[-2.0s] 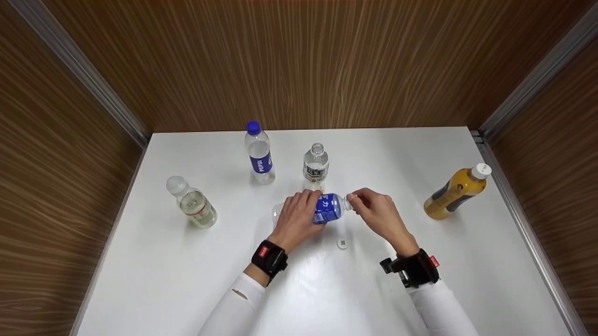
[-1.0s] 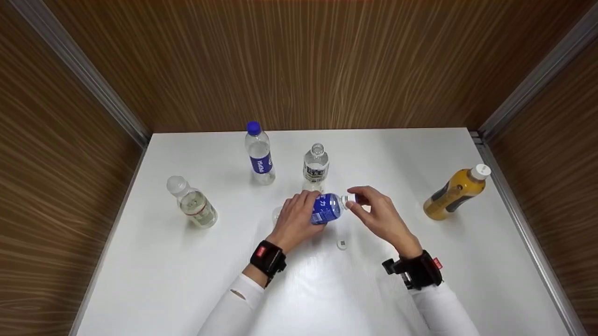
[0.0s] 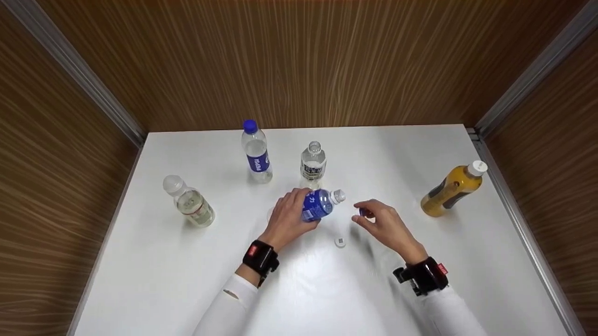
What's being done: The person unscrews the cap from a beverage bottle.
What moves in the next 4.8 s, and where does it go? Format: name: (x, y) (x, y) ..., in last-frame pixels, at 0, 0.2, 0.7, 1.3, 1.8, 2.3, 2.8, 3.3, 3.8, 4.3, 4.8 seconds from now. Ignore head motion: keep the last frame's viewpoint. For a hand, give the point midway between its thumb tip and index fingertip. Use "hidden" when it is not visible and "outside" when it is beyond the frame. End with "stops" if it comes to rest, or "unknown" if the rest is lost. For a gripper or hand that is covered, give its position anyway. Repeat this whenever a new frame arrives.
clear bottle with wide blue label: (309, 208) (309, 207) (310, 205) (316, 206) (337, 201) (347, 190) (351, 186) stops
white cap with blue top: (362, 213) (358, 221) (357, 237) stops
left hand: (320, 204) (319, 203) (320, 201) (327, 201) (348, 197) (358, 182) (360, 179) (355, 181) (339, 192) (306, 186) (266, 162)
right hand: (359, 211) (358, 220) (359, 237) (359, 238) (379, 207) (394, 200) (392, 202) (393, 202) (391, 203) stops

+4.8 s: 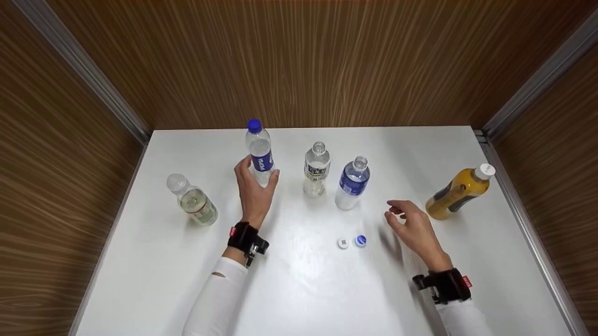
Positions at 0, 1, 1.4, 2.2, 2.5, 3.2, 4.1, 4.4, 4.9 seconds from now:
Pepsi bottle: (261, 154) (260, 154) (260, 156) (269, 173) (279, 186) (300, 210) (304, 216) stops
dark blue bottle cap: (254, 125) (254, 125) (255, 127) (272, 145) (291, 160) (331, 195) (343, 205) stops
left hand: (270, 161) (268, 144) (268, 143) (279, 164) (289, 179) (309, 204) (318, 210) (319, 212) (322, 214)
right hand: (392, 207) (392, 208) (391, 208) (394, 207) (394, 204) (376, 201) (347, 197) stops

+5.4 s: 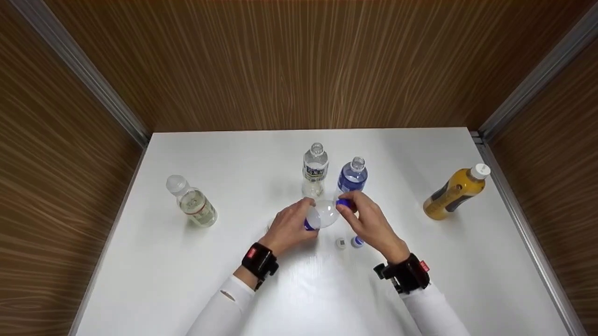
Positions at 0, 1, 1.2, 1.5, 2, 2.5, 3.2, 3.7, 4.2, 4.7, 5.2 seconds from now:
left hand: (321, 216) (328, 206) (328, 206) (327, 207) (326, 211) stops

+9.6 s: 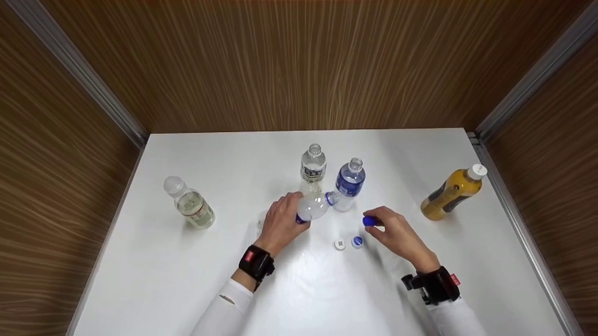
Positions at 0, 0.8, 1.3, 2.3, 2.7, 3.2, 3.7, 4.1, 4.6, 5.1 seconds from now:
Pepsi bottle: (296, 212) (296, 208) (293, 207) (284, 195) (280, 184) (279, 172) stops
dark blue bottle cap: (369, 221) (374, 236) stops
left hand: (311, 206) (307, 202) (305, 202) (295, 188) (291, 173) (289, 165) (291, 163) (291, 167) (280, 169) (271, 167)
right hand: (370, 221) (376, 235) (374, 237) (379, 214) (385, 204) stops

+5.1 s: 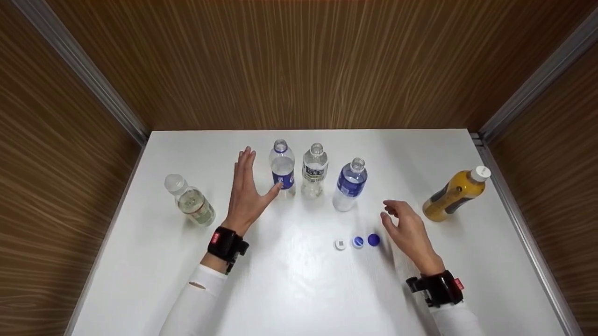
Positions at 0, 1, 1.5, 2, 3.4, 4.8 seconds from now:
clear bottle with pale green label: (191, 201) (191, 201) (191, 201) (191, 199) (240, 196) (305, 224)
left hand: (272, 166) (192, 155) (179, 171) (185, 178) (250, 190) (315, 218)
right hand: (388, 207) (387, 206) (389, 206) (387, 206) (385, 206) (343, 204)

